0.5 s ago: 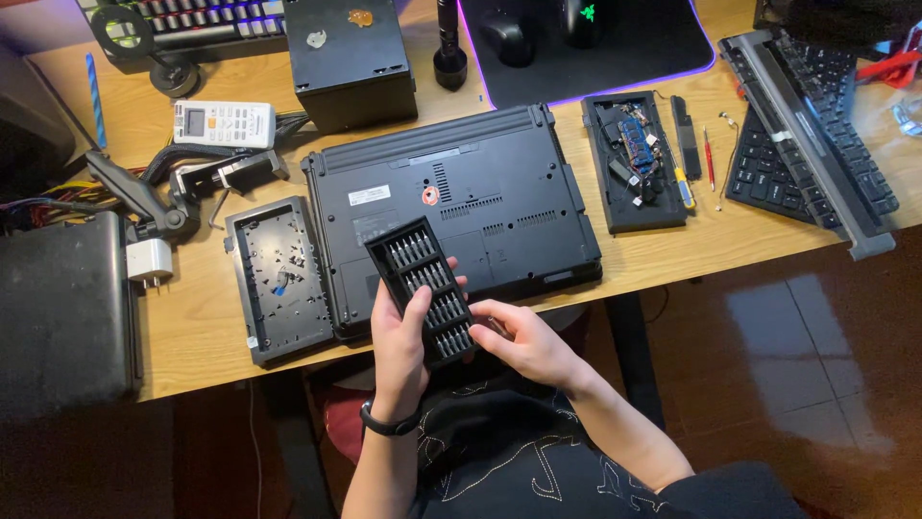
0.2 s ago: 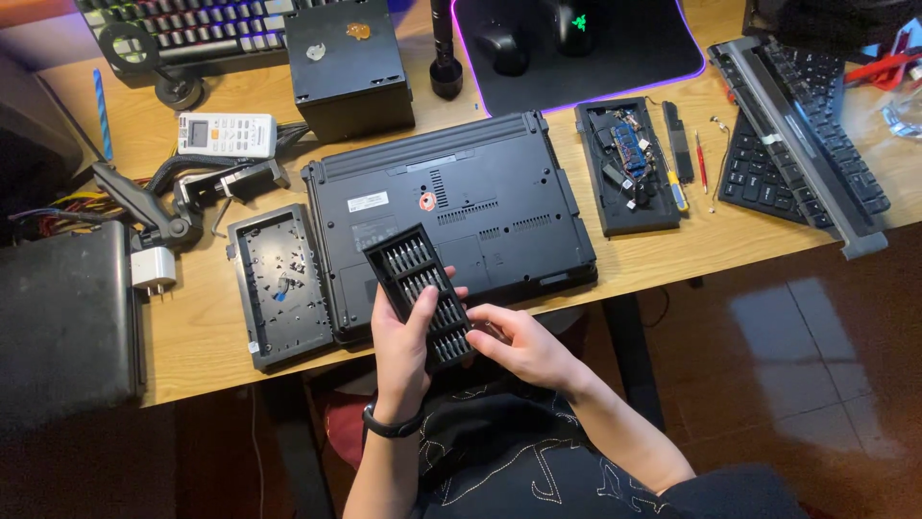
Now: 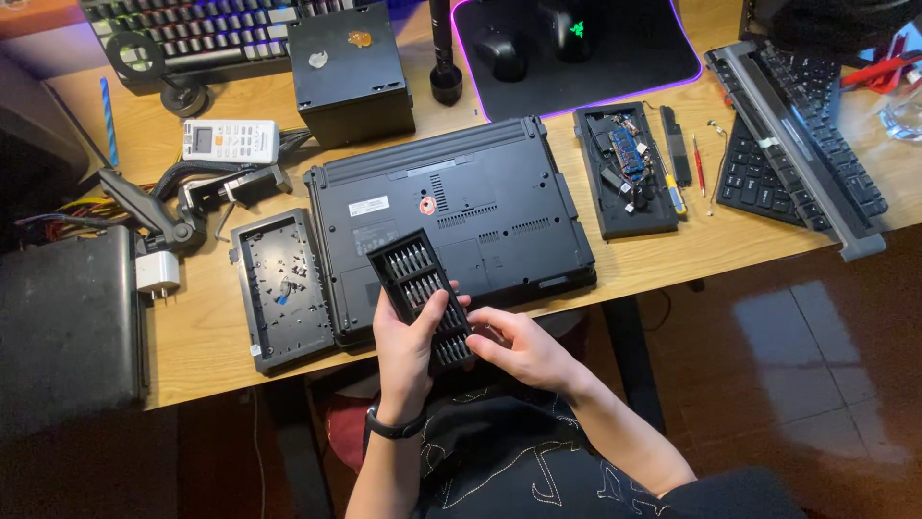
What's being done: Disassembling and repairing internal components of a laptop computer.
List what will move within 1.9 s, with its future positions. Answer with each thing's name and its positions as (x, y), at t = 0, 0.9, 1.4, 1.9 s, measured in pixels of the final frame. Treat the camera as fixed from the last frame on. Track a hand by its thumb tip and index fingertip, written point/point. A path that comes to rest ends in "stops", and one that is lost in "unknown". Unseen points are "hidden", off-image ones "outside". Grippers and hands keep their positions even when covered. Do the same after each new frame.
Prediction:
left hand: (438, 292)/(428, 272) (398, 280)/(393, 258) (406, 280)/(393, 260) (405, 284)/(408, 260)

